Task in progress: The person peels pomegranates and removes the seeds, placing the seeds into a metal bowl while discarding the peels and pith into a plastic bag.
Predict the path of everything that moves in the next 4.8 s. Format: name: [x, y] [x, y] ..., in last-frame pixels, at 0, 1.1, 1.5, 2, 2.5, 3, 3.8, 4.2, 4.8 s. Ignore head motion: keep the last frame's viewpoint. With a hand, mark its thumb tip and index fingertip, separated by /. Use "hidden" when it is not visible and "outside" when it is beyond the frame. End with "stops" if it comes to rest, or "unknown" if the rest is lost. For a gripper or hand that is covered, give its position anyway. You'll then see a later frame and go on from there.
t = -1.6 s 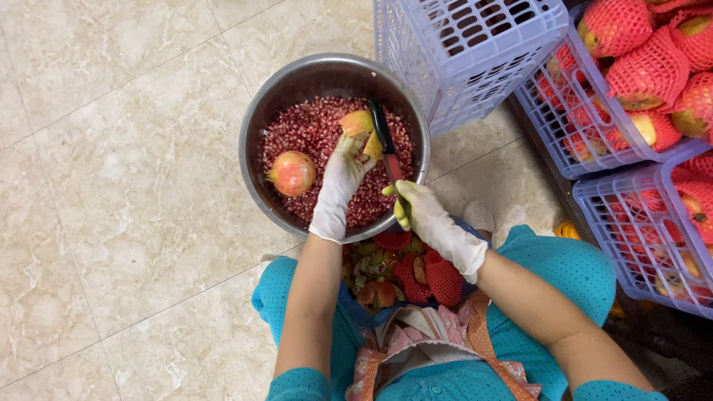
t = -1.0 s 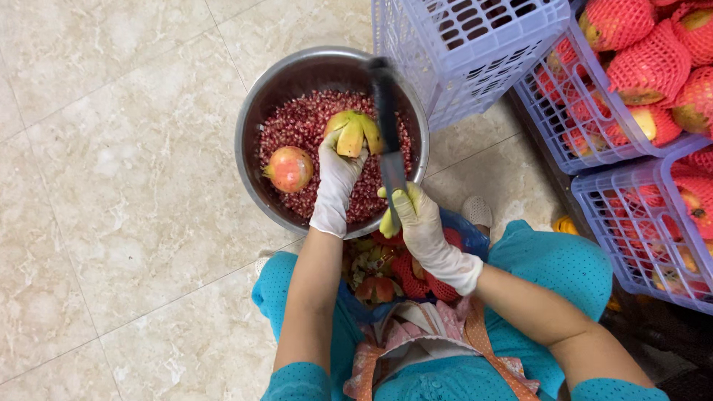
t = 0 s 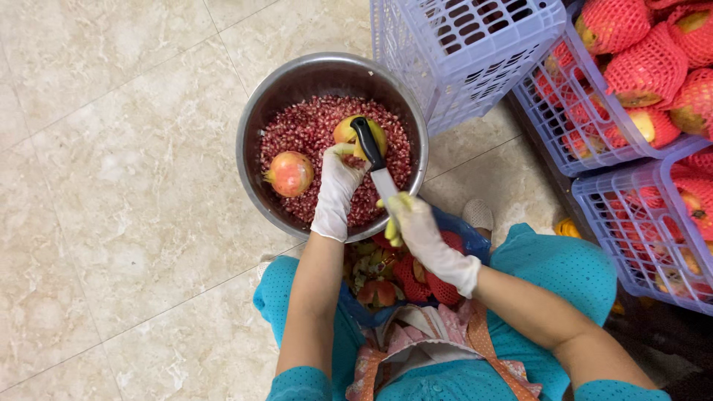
black-handled knife: [379, 169] [385, 151] [402, 150] [379, 159] [373, 179] [393, 150] [389, 146] [422, 113] [468, 152]
cut-open yellow-green pomegranate: [360, 137] [354, 134] [355, 134] [345, 136] [349, 134] [358, 141] [350, 132] [329, 134] [357, 162]
left hand: [352, 144]/[358, 133] [341, 143]/[351, 121] [338, 134]/[349, 126] [338, 140]/[348, 125] [334, 135]/[344, 124] [351, 149]/[341, 141] [340, 151]/[324, 111] [322, 144]/[320, 127] [342, 171]/[356, 157]
right hand: [396, 194]/[383, 201] [397, 179]/[384, 191] [397, 189]/[385, 194] [394, 196]/[384, 202] [392, 207]/[382, 214] [413, 178]/[400, 188] [408, 181]/[391, 192] [424, 163]/[410, 166] [402, 172]/[409, 164]

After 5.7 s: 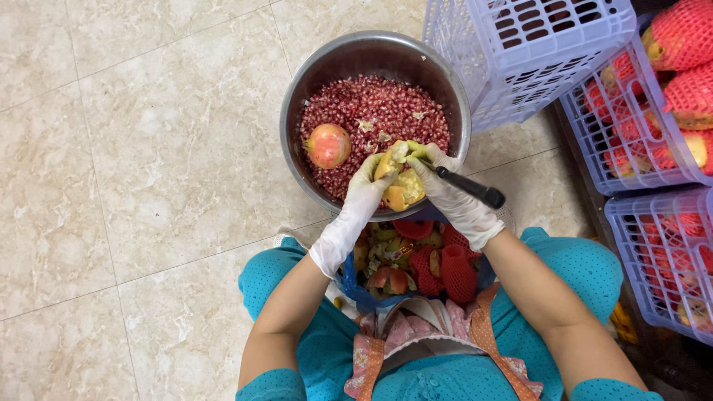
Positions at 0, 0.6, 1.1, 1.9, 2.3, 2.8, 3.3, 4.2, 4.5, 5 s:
black-handled knife: [449, 176] [481, 155] [444, 194] [481, 169] [443, 188] [474, 171] [490, 156] [455, 187] [455, 178] [459, 173]
cut-open yellow-green pomegranate: [400, 178] [388, 174] [403, 189] [412, 188] [409, 193] [412, 190] [410, 182] [388, 138] [382, 140] [381, 142]
left hand: [392, 176]/[392, 158] [375, 168]/[380, 162] [394, 175]/[403, 170] [401, 173]/[405, 178] [401, 175]/[407, 180] [403, 176]/[407, 183] [396, 169]/[400, 169] [366, 141]/[366, 120] [373, 145]/[363, 129] [362, 147]/[360, 133]
right hand: [411, 163]/[406, 150] [433, 137]/[433, 137] [398, 182]/[396, 169] [430, 149]/[425, 146] [401, 174]/[402, 167] [421, 155]/[418, 150] [441, 139]/[440, 131] [404, 175]/[399, 164] stops

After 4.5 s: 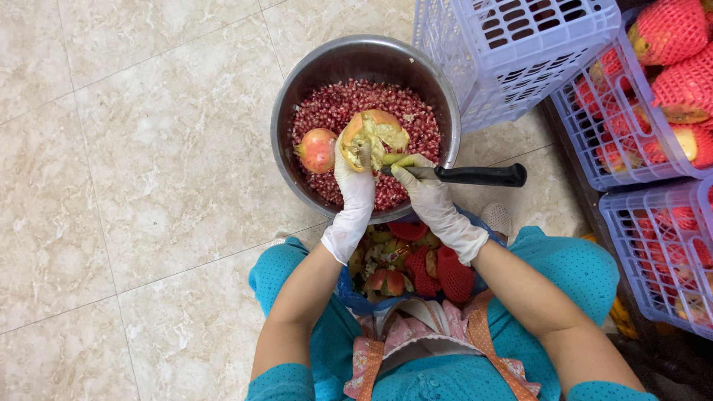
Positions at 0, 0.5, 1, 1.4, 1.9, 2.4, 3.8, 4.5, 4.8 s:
black-handled knife: [448, 175] [451, 169] [452, 166] [450, 154] [467, 168] [472, 158] [493, 167] [463, 218] [460, 218]
cut-open yellow-green pomegranate: [373, 139] [373, 142] [369, 141] [366, 140] [374, 141] [371, 141] [401, 180] [375, 256] [375, 256]
left hand: [364, 145]/[354, 129] [354, 147]/[352, 133] [365, 149]/[348, 136] [350, 148]/[348, 133] [359, 147]/[354, 132] [367, 148]/[353, 135] [354, 161]/[358, 141] [358, 133]/[363, 122] [361, 139]/[362, 126]
right hand: [394, 170]/[391, 166] [398, 169]/[392, 165] [398, 166]/[399, 165] [401, 168]/[398, 165] [416, 151]/[414, 143] [418, 147]/[416, 140] [430, 171]/[424, 164] [424, 206]/[414, 186] [430, 178]/[414, 176]

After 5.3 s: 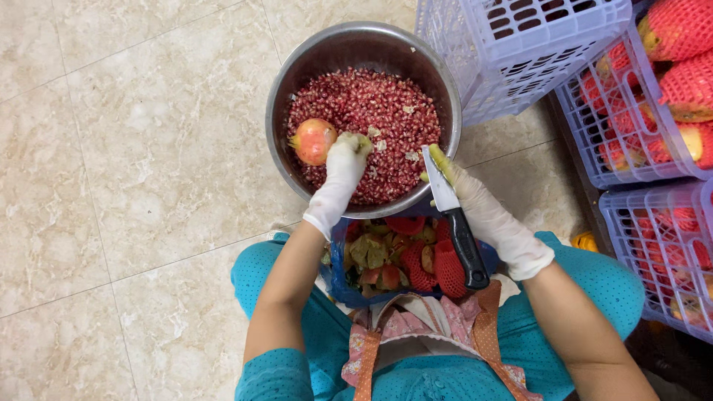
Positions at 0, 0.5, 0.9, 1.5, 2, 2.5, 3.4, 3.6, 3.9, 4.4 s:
black-handled knife: [453, 213] [461, 196] [462, 180] [454, 196] [451, 197] [449, 197] [453, 146] hidden hidden hidden
left hand: [367, 140]/[366, 141] [364, 136]/[365, 131] [367, 128]/[367, 127] [360, 140]/[361, 139] [368, 146]/[367, 146] [384, 147]/[385, 143] [415, 245]/[415, 241] [414, 246]/[425, 239] [416, 230]/[417, 226] [383, 164]/[380, 159]
right hand: [441, 156]/[419, 152] [451, 195]/[444, 128] [454, 183]/[477, 113] [440, 183]/[451, 126] [438, 186]/[442, 131] [433, 176]/[434, 136] [440, 160]/[443, 143] [422, 137]/[418, 129] [408, 120]/[409, 114] [419, 167]/[415, 156]

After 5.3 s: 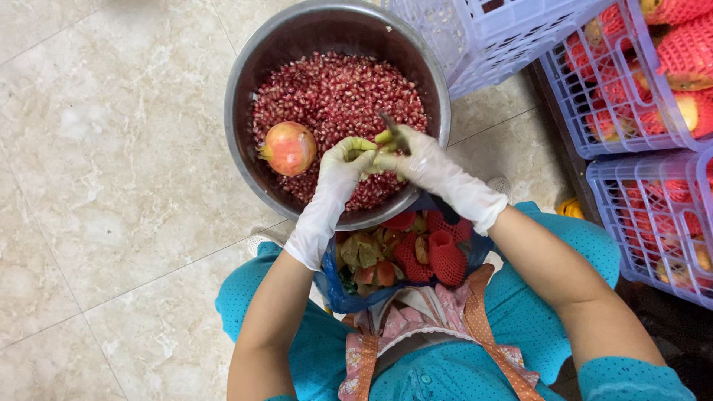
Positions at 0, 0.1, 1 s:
left hand: [372, 151]/[374, 148] [371, 149]/[373, 146] [353, 155]/[350, 154]
right hand: [382, 155]/[380, 144] [384, 159]/[383, 146] [413, 135]/[417, 133]

